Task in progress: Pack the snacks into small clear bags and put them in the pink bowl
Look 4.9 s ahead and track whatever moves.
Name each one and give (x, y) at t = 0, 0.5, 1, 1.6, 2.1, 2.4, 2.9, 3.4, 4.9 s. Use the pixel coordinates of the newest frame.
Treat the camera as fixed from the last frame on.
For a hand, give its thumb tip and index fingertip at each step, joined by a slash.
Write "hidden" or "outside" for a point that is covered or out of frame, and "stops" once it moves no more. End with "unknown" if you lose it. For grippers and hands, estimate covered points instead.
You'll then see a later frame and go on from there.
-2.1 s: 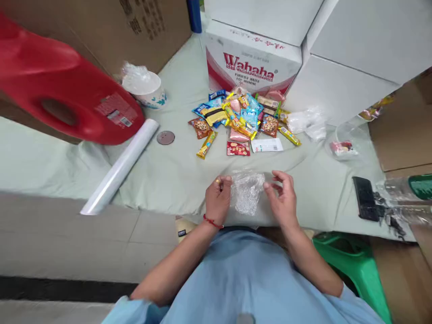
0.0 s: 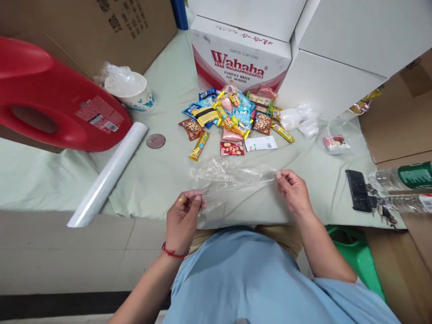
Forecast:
clear plastic wrap sheet: (235, 183) (232, 196) (237, 185) (247, 195) (245, 191) (243, 191) (242, 192) (240, 192) (239, 189)
pink snack packet: (232, 135) (232, 135) (232, 135) (232, 135) (232, 135) (232, 135) (232, 135) (234, 132) (232, 187)
long yellow snack bar: (232, 125) (232, 125) (232, 125) (232, 125) (232, 125) (228, 124) (223, 129) stops
left hand: (201, 196)/(201, 195) (198, 194)/(201, 199) (200, 182)/(201, 192) (224, 185)/(225, 176) (219, 183)/(221, 168) (219, 182)/(220, 167) unknown
right hand: (277, 175)/(277, 178) (244, 170)/(247, 176) (274, 159)/(274, 163) (273, 162)/(275, 167) (267, 124)/(268, 129) (233, 131)/(228, 120) (250, 121)/(249, 124) (235, 137)/(237, 128) (232, 199)/(227, 176)

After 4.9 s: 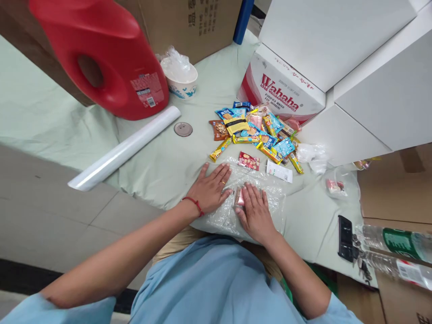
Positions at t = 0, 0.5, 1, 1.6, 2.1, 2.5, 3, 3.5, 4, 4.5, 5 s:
clear plastic wrap sheet: (246, 202) (248, 207) (248, 207) (245, 204) (243, 206) (244, 206) (248, 201) (245, 192) (250, 194) (256, 198) (255, 200)
light blue snack packet: (268, 140) (271, 142) (257, 184) (245, 196) (244, 200) (246, 202) (253, 201) (253, 201) (253, 198) (252, 197) (249, 194)
left hand: (231, 190)/(234, 171) (231, 189)/(232, 171) (230, 189)/(233, 172) (230, 189)/(234, 172) (230, 189)/(234, 171) (229, 189)/(233, 171) (210, 211)/(227, 202) (215, 184)/(213, 187) (245, 211)/(255, 202) (247, 202)/(252, 196) (239, 198)/(244, 198)
right hand: (237, 210)/(240, 186) (270, 142)/(275, 133) (266, 191)/(261, 186) (243, 204)/(240, 188) (241, 212)/(240, 189) (242, 214)/(242, 191) (267, 238)/(263, 227) (272, 198)/(269, 197) (270, 201)/(269, 203) (259, 176)/(256, 167) (247, 203)/(239, 191)

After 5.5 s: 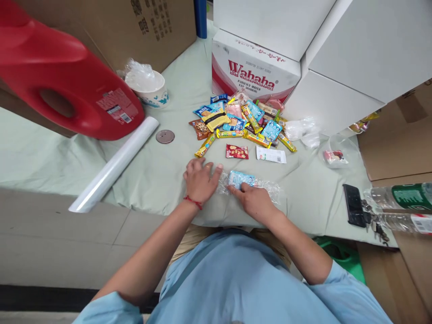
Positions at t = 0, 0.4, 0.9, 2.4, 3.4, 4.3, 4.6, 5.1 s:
clear plastic wrap sheet: (248, 186) (253, 186) (250, 184) (252, 197) (332, 148) stops
light blue snack packet: (241, 180) (244, 179) (242, 179) (250, 187) (334, 143) hidden hidden hidden
clear plastic wrap sheet: (311, 140) (311, 140) (311, 140) (311, 140) (311, 140) (293, 163) (263, 190) (255, 193)
left hand: (220, 168)/(214, 167) (236, 181)/(238, 181) (243, 199)/(245, 179) (246, 196)/(243, 185) (220, 199)/(224, 195) (222, 203)/(227, 202) (260, 196)/(257, 193) (244, 189)/(245, 197)
right hand: (242, 197)/(227, 186) (239, 201)/(230, 193) (275, 184)/(281, 178) (261, 184)/(255, 180) (335, 143)/(336, 146) (294, 165)/(295, 166) (268, 193)/(270, 192) (266, 190)/(268, 191)

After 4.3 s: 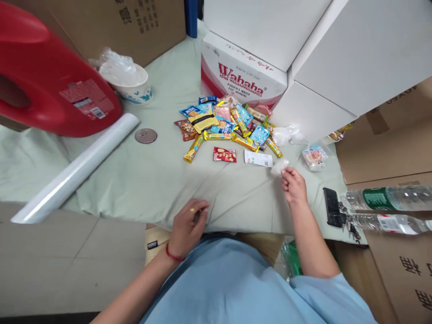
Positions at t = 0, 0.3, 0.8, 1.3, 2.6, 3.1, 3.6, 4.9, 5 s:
clear plastic wrap sheet: (279, 167) (250, 195) (242, 198) (236, 201) (238, 205) (243, 209) (238, 199) (257, 189) (236, 187)
left hand: (208, 208)/(213, 207) (247, 201)/(245, 198) (231, 194)/(232, 201) (228, 188)/(224, 199) (246, 198)/(243, 201) (245, 195)/(240, 198) (210, 186)/(204, 190) (211, 170)/(205, 178) (214, 173)/(208, 181)
right hand: (281, 170)/(282, 171) (255, 198)/(257, 197) (253, 194)/(255, 196) (256, 200)/(254, 195) (250, 206)/(247, 203) (250, 202)/(247, 198) (269, 189)/(270, 190) (305, 172)/(298, 172) (282, 178)/(271, 182)

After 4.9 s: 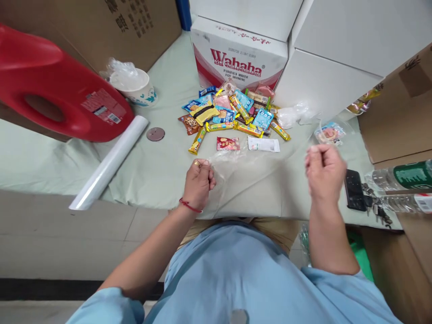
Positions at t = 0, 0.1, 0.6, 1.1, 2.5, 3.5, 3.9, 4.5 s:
clear plastic wrap sheet: (253, 171) (233, 172) (234, 171) (221, 180) (249, 176) (237, 179) (251, 188) (244, 185)
left hand: (210, 157)/(205, 166) (212, 160)/(208, 169) (213, 168)/(212, 174) (189, 169)/(196, 168) (212, 166)/(210, 172) (208, 186)/(212, 179) (229, 177)/(231, 163) (221, 173)/(221, 159)
right hand: (306, 150)/(301, 152) (281, 159)/(273, 165) (241, 172)/(244, 174) (250, 174)/(253, 177) (273, 184)/(268, 188) (260, 180)/(257, 187) (282, 188)/(279, 193) (241, 111)/(240, 113)

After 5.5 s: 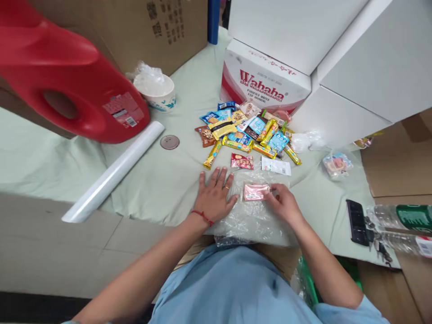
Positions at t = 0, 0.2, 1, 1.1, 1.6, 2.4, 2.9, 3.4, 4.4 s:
clear plastic wrap sheet: (255, 209) (257, 207) (261, 203) (260, 204) (259, 204) (257, 203) (258, 204) (256, 203) (249, 189)
light blue snack packet: (278, 141) (278, 141) (279, 142) (278, 141) (276, 180) (257, 197) (261, 194) (260, 195) (257, 194)
right hand: (267, 190)/(270, 189) (259, 199)/(256, 182) (283, 148)/(287, 138) (283, 142)/(289, 132) (285, 182)/(288, 186) (261, 208)/(255, 188) (262, 204)/(257, 185) (264, 208)/(261, 189) (279, 182)/(276, 180)

